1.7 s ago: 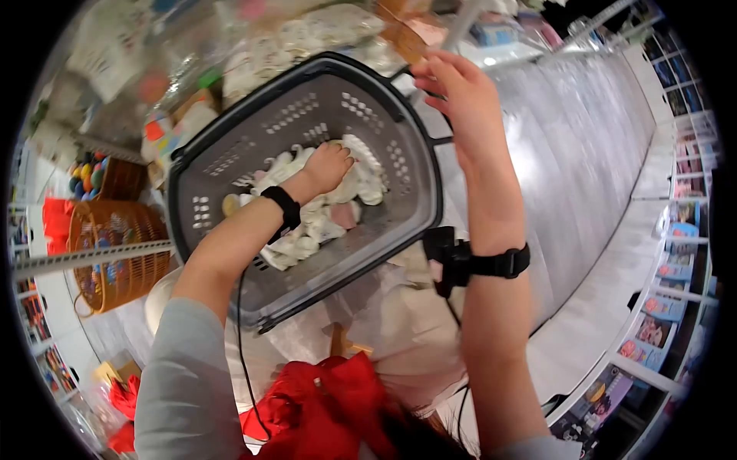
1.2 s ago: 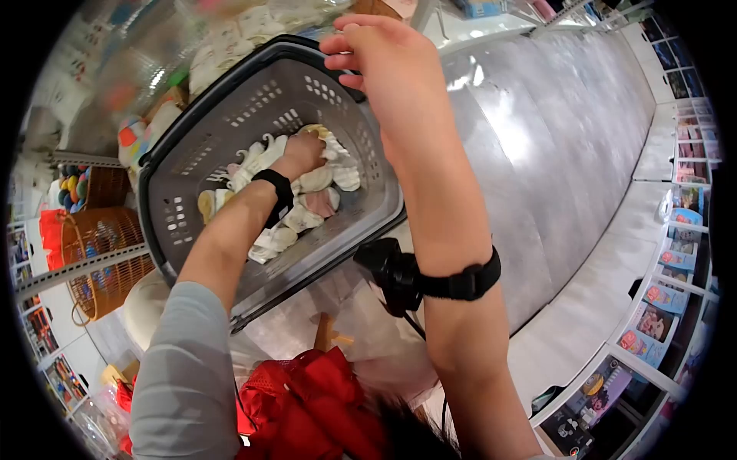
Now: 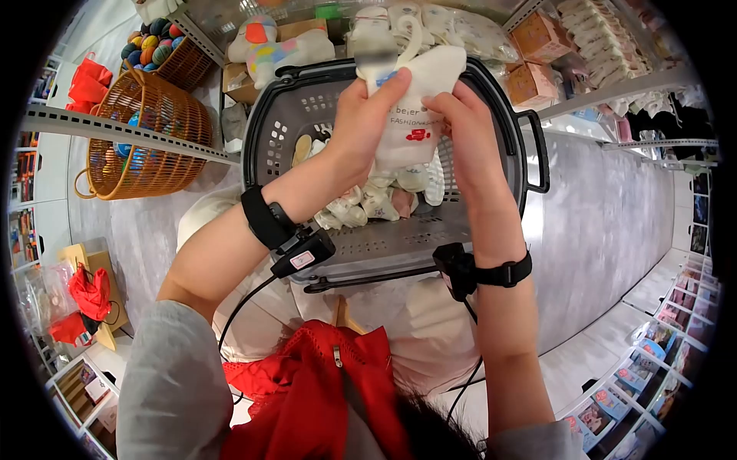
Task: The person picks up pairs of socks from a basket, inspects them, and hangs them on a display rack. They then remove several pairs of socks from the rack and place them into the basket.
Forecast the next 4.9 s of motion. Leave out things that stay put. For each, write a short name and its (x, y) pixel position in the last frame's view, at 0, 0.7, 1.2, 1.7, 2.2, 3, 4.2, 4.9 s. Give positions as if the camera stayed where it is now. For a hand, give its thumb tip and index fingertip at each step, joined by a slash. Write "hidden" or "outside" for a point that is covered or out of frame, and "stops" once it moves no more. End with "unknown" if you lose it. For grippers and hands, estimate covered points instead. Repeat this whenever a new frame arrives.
white sock pair with blue and red print: (409, 106) (399, 102) (422, 99) (432, 107) (432, 98) (392, 50) (392, 52) (369, 80)
left hand: (402, 71)/(412, 78) (390, 49)/(412, 63) (404, 81)/(416, 87) (423, 93)/(434, 95) (424, 78)/(434, 82) (393, 45)/(414, 52) (379, 27)/(400, 29) (365, 32)/(368, 33)
right hand: (428, 97)/(421, 89) (401, 85)/(398, 79) (427, 76)/(425, 81) (458, 69)/(447, 68) (462, 64)/(444, 65) (395, 113)/(399, 79) (417, 83)/(436, 58) (397, 107)/(403, 111)

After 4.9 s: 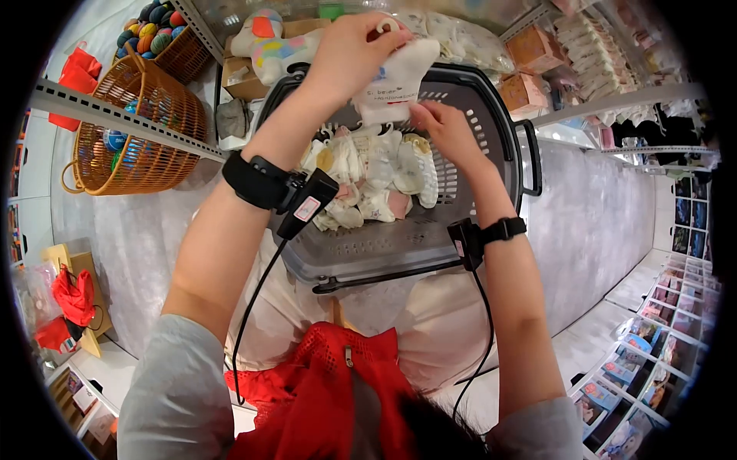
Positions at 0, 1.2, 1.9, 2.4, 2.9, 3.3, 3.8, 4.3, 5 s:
white sock pair with blue and red print: (393, 83) (375, 84) (361, 142) (393, 113) (393, 116) (391, 122) (416, 117) (417, 130) hidden
white sock pair with gold star and pink print: hidden hidden (454, 98) (456, 90) (469, 85) (467, 77) (502, 47) (460, 28) (470, 88)
left hand: (402, 37)/(401, 39) (375, 14)/(396, 12) (438, 85)/(425, 104) (451, 65)/(449, 68) (444, 58)/(438, 70) (449, 77)/(443, 77) (453, 75)/(453, 70) (441, 72)/(450, 70) (460, 115)/(459, 80)
right hand: (414, 111)/(416, 116) (403, 172)/(418, 170) (448, 121)/(465, 115) (491, 94)/(497, 81) (489, 83)/(482, 75) (486, 82)/(481, 76) (517, 91)/(530, 80) (478, 110)/(484, 72) (472, 112)/(484, 78)

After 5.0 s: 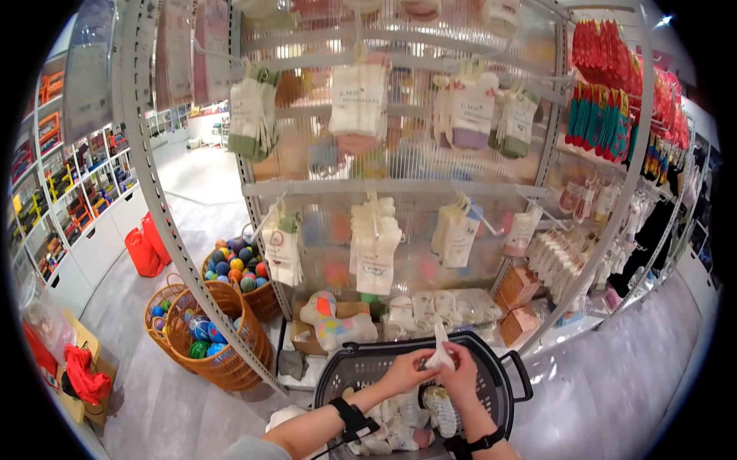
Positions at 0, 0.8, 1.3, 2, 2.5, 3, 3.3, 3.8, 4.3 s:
white sock pair with blue and red print: hidden hidden (413, 381) hidden hidden hidden (445, 196) hidden outside
white sock pair with gold star and pink print: (441, 354) (450, 349) (466, 334) (434, 335) (399, 357) (450, 323) (540, 229) hidden outside
left hand: (437, 370)/(437, 351) (426, 359)/(431, 344) (432, 358)/(434, 355) (412, 337)/(411, 335) (383, 367)/(379, 366) (412, 305)/(416, 303) (401, 105)/(439, 132) unknown
right hand: (443, 367)/(447, 347) (466, 347)/(465, 338) (488, 343)/(480, 333) (447, 356)/(445, 347) (419, 388)/(425, 389) (458, 313)/(450, 310) (569, 203)/(525, 210) unknown

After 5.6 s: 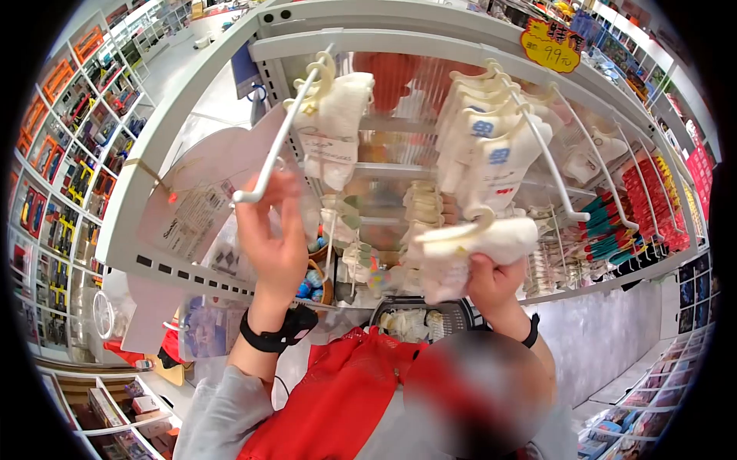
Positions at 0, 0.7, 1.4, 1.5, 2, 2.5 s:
white sock pair with gold star and pink print: (466, 251) (351, 157) (332, 153) (327, 146) stops
left hand: (289, 198)/(279, 170) (319, 132)/(307, 109) (317, 166)/(301, 150) (326, 191)/(285, 167) (426, 330)/(400, 306) (428, 311)/(419, 295)
right hand: (474, 250)/(482, 226) (344, 150)/(364, 131) (366, 230)/(384, 188) (400, 268)/(406, 231) (523, 373)/(517, 370) (480, 397)/(476, 397)

